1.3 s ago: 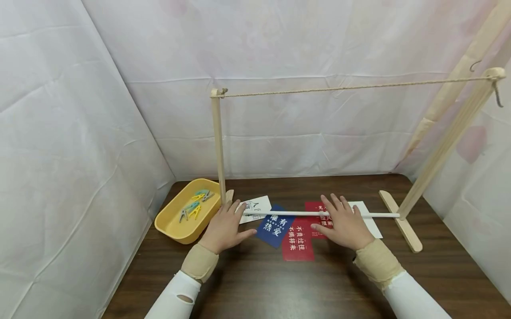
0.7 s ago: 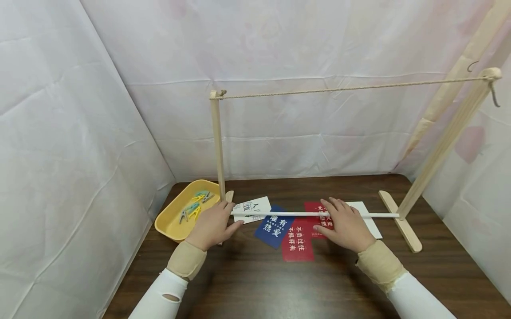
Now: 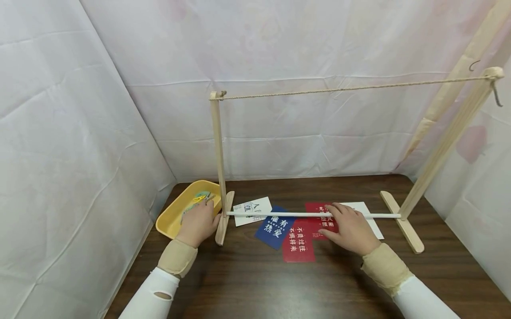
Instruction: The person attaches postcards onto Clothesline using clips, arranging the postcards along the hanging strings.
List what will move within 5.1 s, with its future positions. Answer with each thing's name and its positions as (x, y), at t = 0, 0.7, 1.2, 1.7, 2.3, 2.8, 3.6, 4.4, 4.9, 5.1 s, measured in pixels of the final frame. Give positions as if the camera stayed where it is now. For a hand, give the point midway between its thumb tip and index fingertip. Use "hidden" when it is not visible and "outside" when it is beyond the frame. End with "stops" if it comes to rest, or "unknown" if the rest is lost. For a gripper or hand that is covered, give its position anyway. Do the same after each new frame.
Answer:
yellow plastic tray: (189, 210) (189, 210) (189, 210) (189, 213) (190, 218) (191, 221) stops
red postcard with white characters: (299, 241) (299, 241) (299, 241) (299, 241) (299, 241) (299, 241) (299, 244) (302, 255) (303, 261) (304, 264)
left hand: (213, 214) (199, 224) (197, 230) (200, 233) (207, 236) (212, 229) (192, 217) (195, 224) stops
right hand: (323, 220) (322, 226) (318, 230) (313, 232) (308, 240) (302, 246) (300, 252) (302, 264) (304, 272) (304, 275)

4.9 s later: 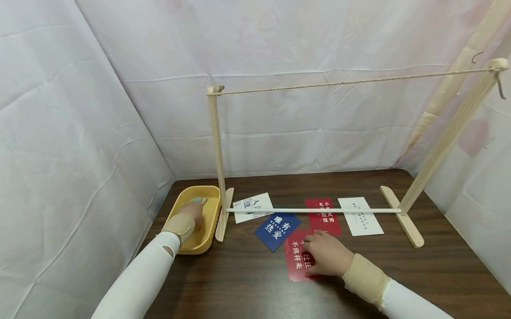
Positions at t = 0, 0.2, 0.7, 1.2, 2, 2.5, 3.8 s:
yellow clothespin: hidden hidden hidden hidden (195, 200) (193, 193) (195, 179)
left hand: (195, 224) (194, 224) (195, 220) (193, 216) (185, 206) (184, 199) (190, 181)
right hand: (304, 268) (304, 271) (299, 260) (300, 259) (300, 257) (300, 258) (302, 251)

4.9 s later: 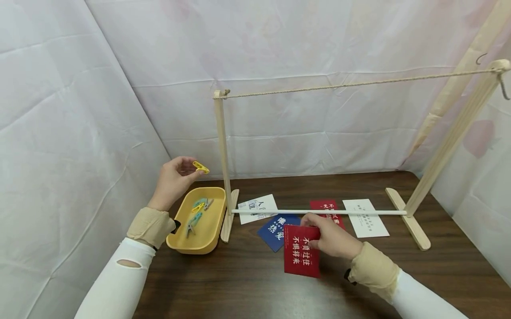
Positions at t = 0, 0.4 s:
red postcard with white characters: (302, 251) (300, 241)

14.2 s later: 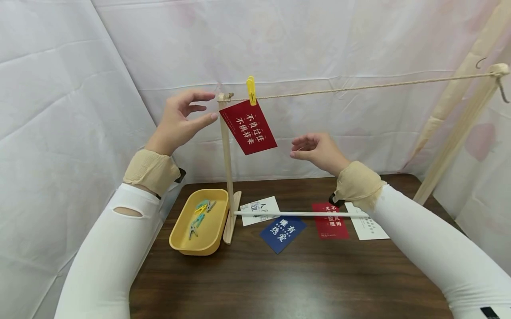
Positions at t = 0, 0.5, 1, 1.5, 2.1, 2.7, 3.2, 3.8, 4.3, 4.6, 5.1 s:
left hand: (214, 105) (208, 127) (210, 149) (208, 163) (208, 180) (211, 198) (210, 207) (198, 218) (197, 219) stops
right hand: (290, 150) (292, 164) (291, 177) (292, 185) (292, 196) (289, 210) (287, 219) (284, 231) (283, 237) (283, 239) (283, 243)

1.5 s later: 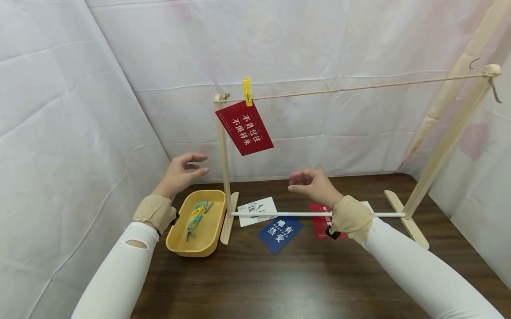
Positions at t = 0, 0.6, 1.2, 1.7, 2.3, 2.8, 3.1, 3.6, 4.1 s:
left hand: (204, 164) (205, 181) (208, 199) (207, 208) (195, 219) (195, 221) (194, 223) stops
right hand: (289, 185) (289, 196) (286, 210) (284, 220) (282, 232) (280, 237) (280, 240) (281, 244) (287, 248)

